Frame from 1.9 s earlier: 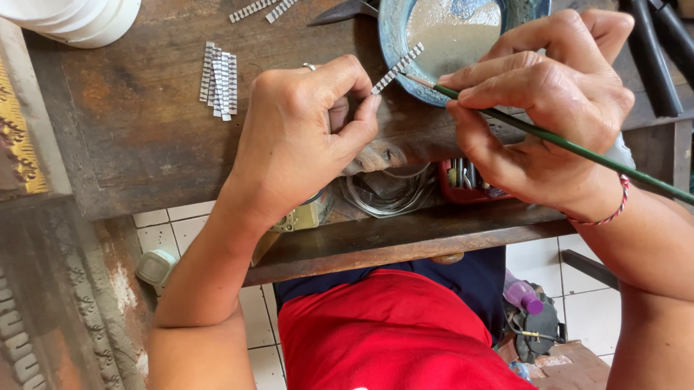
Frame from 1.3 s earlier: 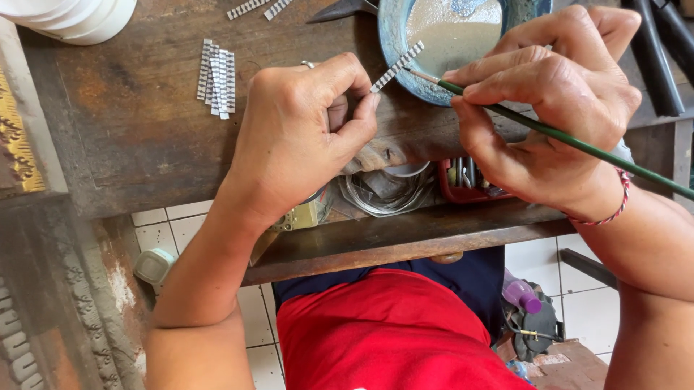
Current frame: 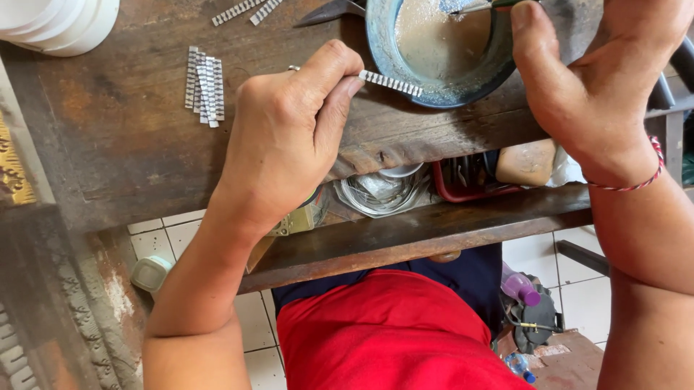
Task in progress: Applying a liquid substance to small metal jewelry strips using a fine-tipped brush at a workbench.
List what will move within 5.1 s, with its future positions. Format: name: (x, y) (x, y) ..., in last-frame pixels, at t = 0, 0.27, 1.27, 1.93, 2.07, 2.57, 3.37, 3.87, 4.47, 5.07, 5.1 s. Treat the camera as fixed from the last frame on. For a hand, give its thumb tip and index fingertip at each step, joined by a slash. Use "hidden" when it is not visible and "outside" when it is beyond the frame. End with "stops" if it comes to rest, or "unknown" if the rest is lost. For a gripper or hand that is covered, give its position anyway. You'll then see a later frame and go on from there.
green fine-tipped brush: hidden outside (552, 65) (546, 63) (548, 64) (548, 64) outside outside outside (551, 59) (550, 59)

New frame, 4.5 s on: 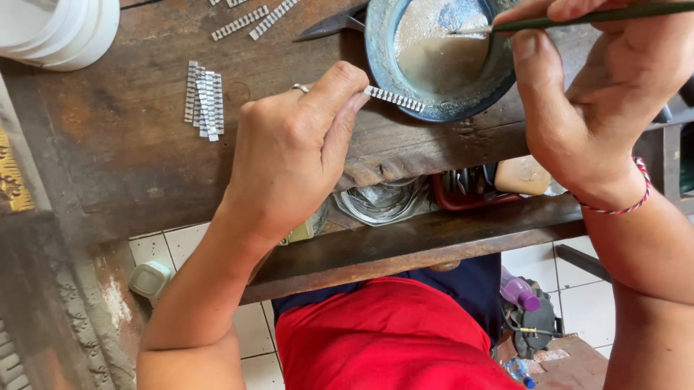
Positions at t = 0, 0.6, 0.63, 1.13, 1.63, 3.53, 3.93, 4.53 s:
green fine-tipped brush: (596, 17) (546, 84) (546, 84) (544, 87) (542, 87) hidden (587, 15) (553, 107)
right hand: (529, 28)/(575, 13) (465, 82)/(503, 86) (465, 80)/(504, 85) (461, 87)/(489, 92) (462, 85)/(494, 90) unknown

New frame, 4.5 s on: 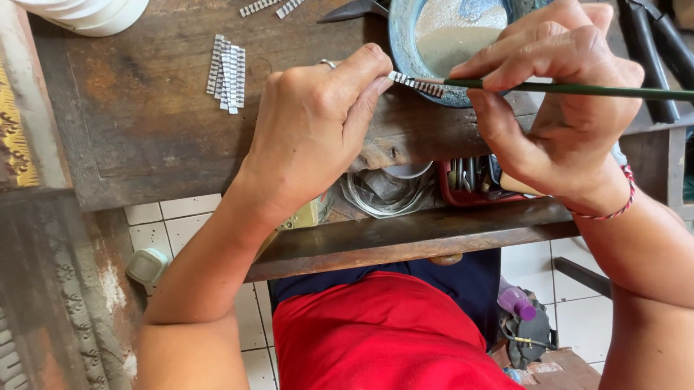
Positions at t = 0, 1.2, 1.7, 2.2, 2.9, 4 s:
green fine-tipped brush: (568, 89) (559, 85) (556, 84) stops

